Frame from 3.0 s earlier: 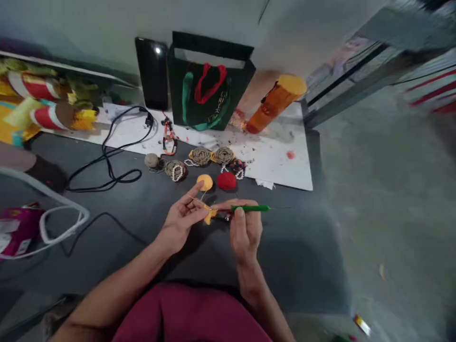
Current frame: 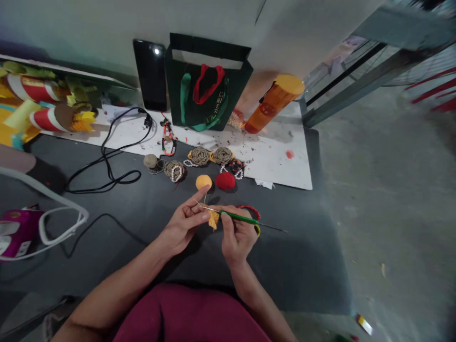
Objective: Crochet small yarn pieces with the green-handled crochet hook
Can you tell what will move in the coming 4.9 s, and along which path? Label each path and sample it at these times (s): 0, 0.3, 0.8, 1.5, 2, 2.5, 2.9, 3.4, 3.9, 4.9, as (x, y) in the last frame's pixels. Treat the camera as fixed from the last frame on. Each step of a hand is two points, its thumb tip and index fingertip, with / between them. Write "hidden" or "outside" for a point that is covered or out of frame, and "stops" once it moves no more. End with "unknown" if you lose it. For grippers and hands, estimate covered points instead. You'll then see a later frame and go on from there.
green-handled crochet hook: (241, 218) (247, 211) (239, 217) (245, 206) (229, 228) (238, 208) (247, 206) (249, 217) (239, 220) (236, 211)
right hand: (222, 214)/(217, 210) (236, 211)/(227, 210) (221, 214)/(216, 212) (234, 206)/(228, 206) (213, 215)/(212, 212) (227, 207)/(224, 207) (236, 207)/(228, 206) (231, 214)/(223, 212) (220, 213)/(213, 208) (225, 209)/(222, 210)

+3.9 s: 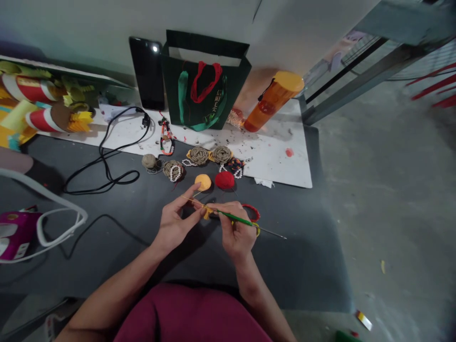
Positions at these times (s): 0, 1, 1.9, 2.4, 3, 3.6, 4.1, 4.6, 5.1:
green-handled crochet hook: (239, 219) (235, 210) (247, 210) (237, 213) (241, 213) (233, 208) (205, 240) (217, 260) (227, 216)
small yellow crocheted piece: (208, 213) (210, 222) (207, 219) (211, 224) (205, 221) (209, 224) (175, 236) (187, 246) (206, 220)
yellow yarn ball: (202, 181) (202, 181) (202, 181) (202, 181) (202, 181) (202, 181) (202, 181) (213, 167) (213, 167)
left hand: (207, 209)/(202, 185) (210, 218)/(209, 190) (207, 211)/(208, 189) (211, 217)/(210, 192) (208, 211)/(208, 189) (210, 213)/(209, 192) (186, 212)/(193, 190) (196, 225)/(204, 203) (207, 210)/(200, 179)
right hand: (219, 213)/(212, 208) (224, 209)/(221, 210) (235, 209)/(228, 208) (224, 210)/(220, 209) (227, 212)/(221, 208) (220, 208)/(216, 208) (203, 210)/(198, 201) (229, 214)/(217, 206) (212, 212)/(208, 211)

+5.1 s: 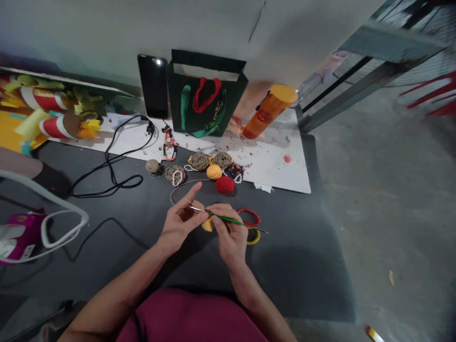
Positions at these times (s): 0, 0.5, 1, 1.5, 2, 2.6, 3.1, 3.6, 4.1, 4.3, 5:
green-handled crochet hook: (227, 219) (231, 212) (232, 211) (230, 215) (228, 219) (230, 218) (230, 220) (228, 219) (234, 214) (234, 213) (238, 208)
small yellow crocheted piece: (207, 223) (213, 217) (210, 217) (209, 216) (206, 216) (207, 213) (207, 212) (206, 216) (208, 221) stops
left hand: (209, 213)/(202, 183) (209, 211)/(202, 185) (210, 214)/(204, 185) (208, 212)/(202, 185) (208, 208)/(202, 185) (214, 221)/(198, 180) (211, 218)/(202, 181) (207, 209)/(199, 182) (209, 214)/(201, 185) stops
right hand: (213, 216)/(210, 214) (216, 210)/(214, 208) (218, 209)/(215, 207) (214, 212)/(211, 209) (213, 213)/(212, 212) (216, 212)/(215, 211) (213, 213)/(216, 214) (211, 214)/(214, 214) (216, 211)/(219, 211) (218, 211)/(222, 211) (224, 207)/(225, 206)

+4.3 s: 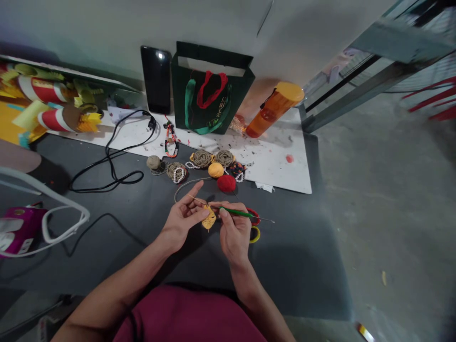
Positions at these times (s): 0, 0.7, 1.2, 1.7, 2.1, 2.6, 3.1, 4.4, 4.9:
green-handled crochet hook: (236, 212) (240, 206) (247, 208) (247, 215) (236, 227) (231, 228) (237, 226) (227, 232) (244, 217)
left hand: (211, 210)/(204, 183) (211, 211)/(206, 184) (210, 209)/(203, 182) (209, 207)/(201, 182) (210, 206)/(195, 177) (211, 212)/(194, 177) (212, 213)/(198, 184) (211, 210)/(201, 181) (210, 213)/(204, 184)
right hand: (219, 209)/(223, 209) (226, 205)/(227, 204) (233, 208)/(231, 206) (229, 210)/(225, 210) (219, 216)/(214, 215) (215, 216)/(210, 213) (219, 217)/(218, 213) (211, 217)/(209, 216) (229, 214)/(227, 211)

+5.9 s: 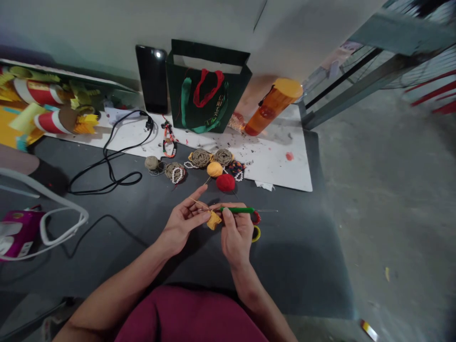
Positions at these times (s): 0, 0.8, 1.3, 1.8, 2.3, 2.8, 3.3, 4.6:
green-handled crochet hook: (239, 210) (245, 206) (243, 221) (224, 230) (224, 233) (244, 222) (246, 210) (236, 218)
small yellow crocheted piece: (213, 220) (207, 220) (208, 216) (204, 211) (208, 218) (208, 217) (205, 219) (213, 221)
left hand: (211, 214)/(206, 187) (209, 210)/(204, 186) (208, 207)/(200, 185) (202, 210)/(204, 192) (209, 211)/(198, 182) (209, 211)/(198, 184) (207, 212)/(205, 186) (211, 214)/(208, 188)
right hand: (224, 209)/(221, 208) (233, 207)/(230, 208) (224, 216)/(218, 213) (212, 218)/(205, 215) (209, 216)/(206, 214) (228, 216)/(219, 212) (234, 208)/(230, 208) (217, 214)/(216, 213)

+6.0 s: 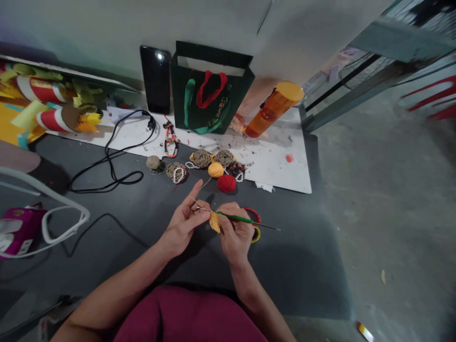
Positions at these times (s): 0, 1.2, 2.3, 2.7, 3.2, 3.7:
green-handled crochet hook: (237, 219) (237, 214) (236, 216) (244, 207) (230, 214) (234, 213)
left hand: (211, 212)/(201, 181) (213, 217)/(204, 186) (212, 215)/(204, 187) (209, 218)/(212, 190) (212, 213)/(201, 180) (213, 215)/(206, 184)
right hand: (219, 214)/(219, 213) (219, 212)/(219, 213) (220, 212)/(218, 211) (233, 207)/(229, 206) (216, 212)/(213, 210) (219, 212)/(218, 211)

